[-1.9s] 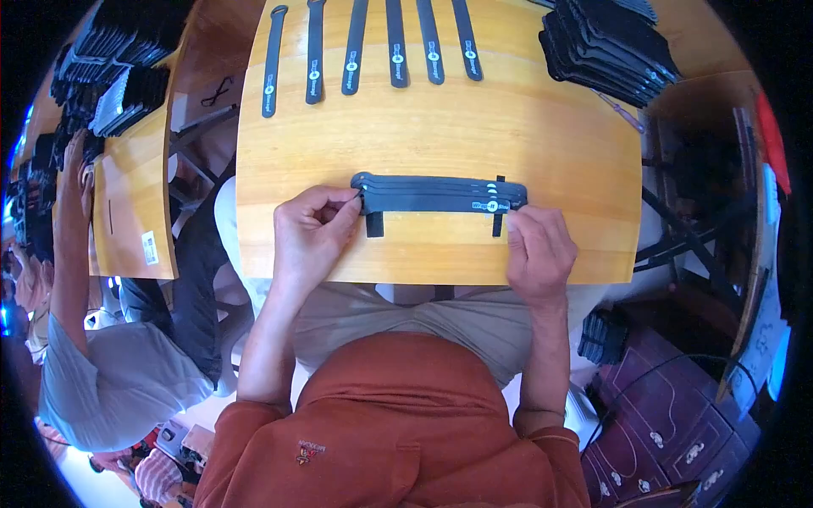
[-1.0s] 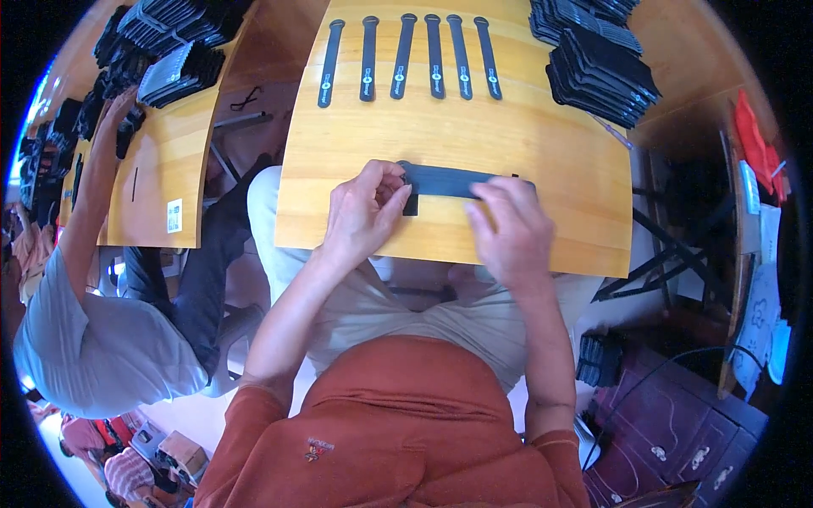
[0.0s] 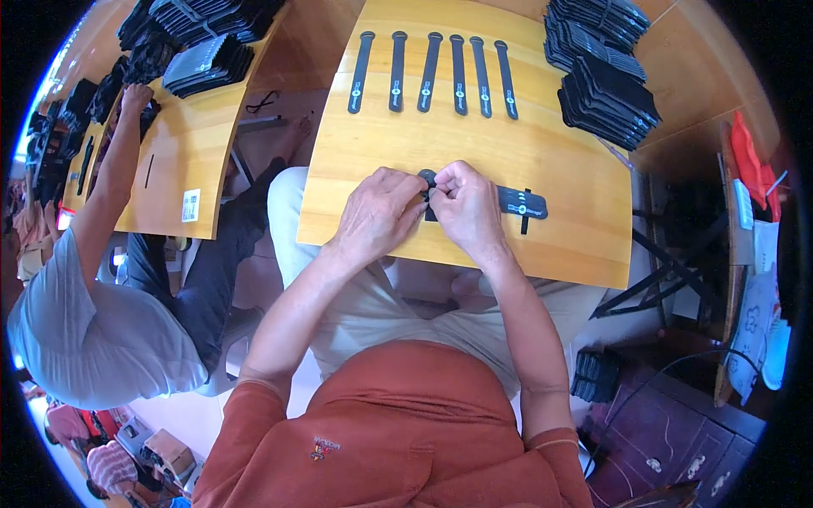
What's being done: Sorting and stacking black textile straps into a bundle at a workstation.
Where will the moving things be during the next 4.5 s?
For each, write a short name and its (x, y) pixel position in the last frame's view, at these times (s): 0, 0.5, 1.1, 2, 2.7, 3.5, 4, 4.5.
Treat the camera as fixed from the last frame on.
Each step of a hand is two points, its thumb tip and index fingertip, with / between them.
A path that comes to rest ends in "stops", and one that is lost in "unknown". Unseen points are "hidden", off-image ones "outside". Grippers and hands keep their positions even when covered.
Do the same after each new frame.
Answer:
black hook-and-loop strap with logo: (503, 203) (469, 197) (550, 210) (502, 320) (486, 265) (485, 209) (478, 206) (478, 210)
left hand: (417, 207)/(420, 188) (420, 211)/(422, 198) (423, 211)/(433, 189) (507, 326)/(522, 305) (446, 246)/(450, 238) (426, 201)/(431, 196) (416, 200)/(416, 194) (413, 201)/(412, 197)
right hand: (436, 190)/(437, 186) (488, 197)/(488, 190) (596, 218)/(594, 210) (493, 343)/(503, 333) (525, 284)/(527, 276) (553, 224)/(551, 213) (547, 217)/(546, 210) (546, 221)/(546, 215)

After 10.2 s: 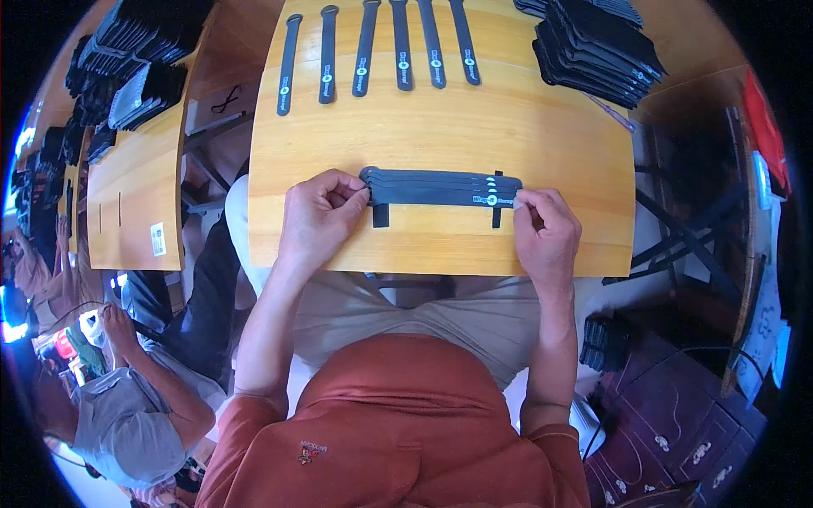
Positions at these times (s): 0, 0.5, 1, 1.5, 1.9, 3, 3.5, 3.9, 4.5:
black hook-and-loop strap with logo: (464, 38) (464, 38) (464, 38) (464, 38) (464, 38) (518, 101) (569, 186) (629, 212) (633, 244)
black hook-and-loop strap with logo: (431, 41) (431, 41) (431, 41) (431, 41) (431, 41) (447, 66) (497, 117) (529, 150) (600, 229)
left hand: (363, 195)/(361, 193) (364, 192)/(361, 189) (364, 193)/(360, 186) (382, 227)/(382, 192) (377, 230)/(370, 190) (377, 230)/(371, 190) (449, 164)/(442, 118) (462, 156)/(453, 114) (553, 237)/(568, 201)
right hand: (522, 203)/(522, 198) (456, 222)/(460, 196) (406, 230)/(417, 196) (418, 229)/(430, 197) (494, 228)/(504, 209) (549, 127)/(550, 113) (590, 215)/(594, 204) (649, 248)/(655, 237) (634, 261)/(640, 255)

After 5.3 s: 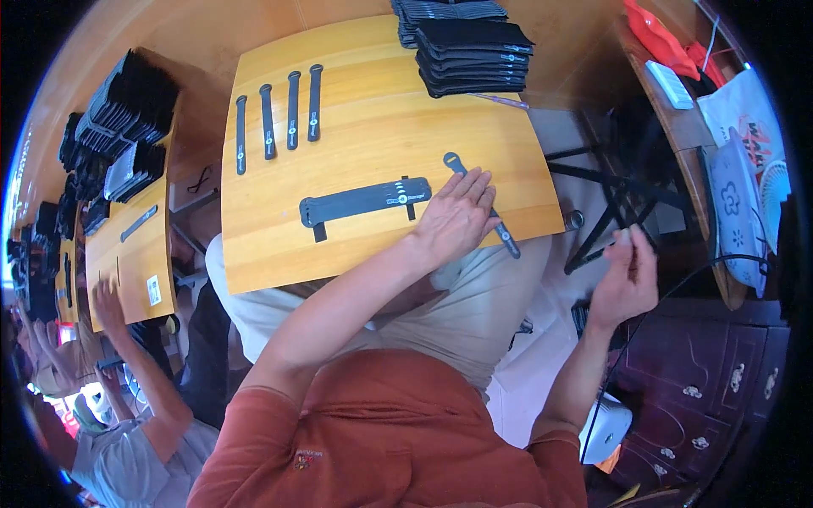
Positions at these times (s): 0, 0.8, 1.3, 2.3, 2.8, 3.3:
black hook-and-loop strap with logo: (625, 231) (433, 278) (387, 311) (353, 212) stops
black hook-and-loop strap with logo: (484, 204) (495, 173) stops
left hand: (495, 222)/(490, 187) (432, 279)/(451, 253) (401, 329)/(402, 320) (308, 227)/(312, 222) stops
right hand: (621, 238)/(632, 225) (497, 289)/(502, 282) (466, 310)/(469, 294) (437, 198)/(438, 193) stops

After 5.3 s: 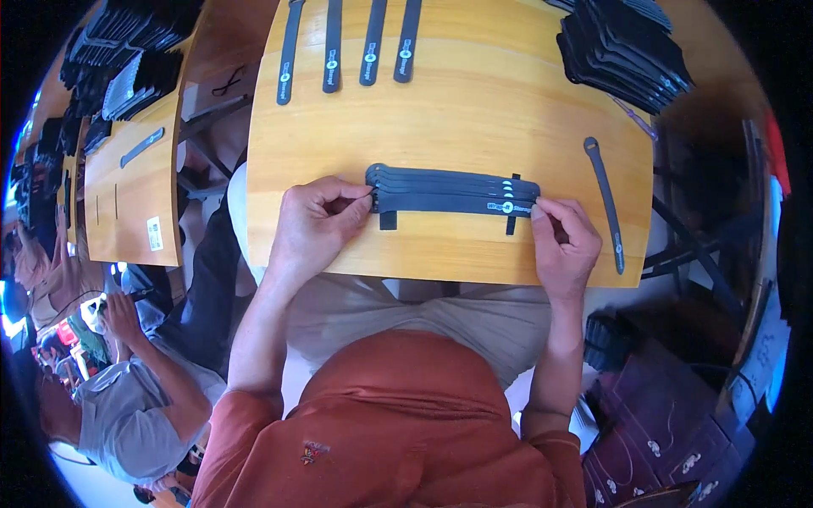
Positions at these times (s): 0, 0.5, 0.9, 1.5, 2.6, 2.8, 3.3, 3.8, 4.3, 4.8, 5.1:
black hook-and-loop strap with logo: (607, 203) (607, 203) (607, 203) (607, 203) (607, 203) (607, 203) (607, 203) (607, 203) (604, 194) (570, 222) (438, 291)
left hand: (367, 202)/(368, 196) (365, 200)/(366, 196) (365, 198)/(367, 196) (365, 200)/(368, 195) (369, 198)/(370, 194) (369, 197)/(371, 192) (368, 198)/(369, 189) (376, 230)/(381, 193) (376, 228)/(381, 192) (382, 238)/(384, 194) (406, 286)/(412, 268)
right hand: (538, 210)/(539, 203) (536, 211)/(536, 203) (535, 213)/(536, 205) (537, 213)/(537, 207) (537, 215)/(536, 205) (480, 221)/(485, 197) (390, 244)/(400, 198) (467, 244)/(490, 201) (595, 209)/(608, 193) (574, 241)/(576, 226) (464, 308)/(461, 291)

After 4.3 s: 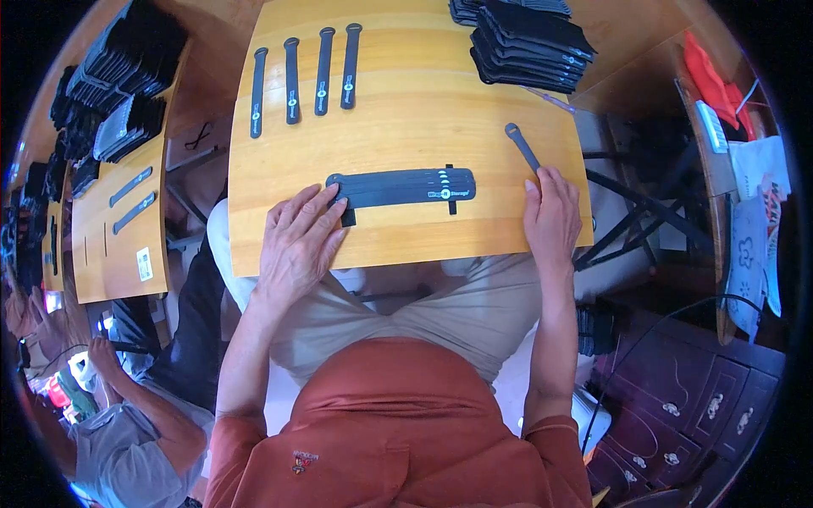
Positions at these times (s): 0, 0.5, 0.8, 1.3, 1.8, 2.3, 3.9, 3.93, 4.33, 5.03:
black hook-and-loop strap with logo: (537, 170) (507, 196) (399, 269) (393, 218) (401, 204) stops
left hand: (341, 232)/(342, 201) (347, 239)/(344, 199) (372, 271)/(375, 256) (334, 223)/(338, 218) (333, 215)/(333, 211) (331, 213)/(334, 212) unknown
right hand: (532, 185)/(541, 169) (514, 211)/(513, 198) (425, 282)/(419, 266) (464, 226)/(464, 215) (473, 201)/(474, 191) stops

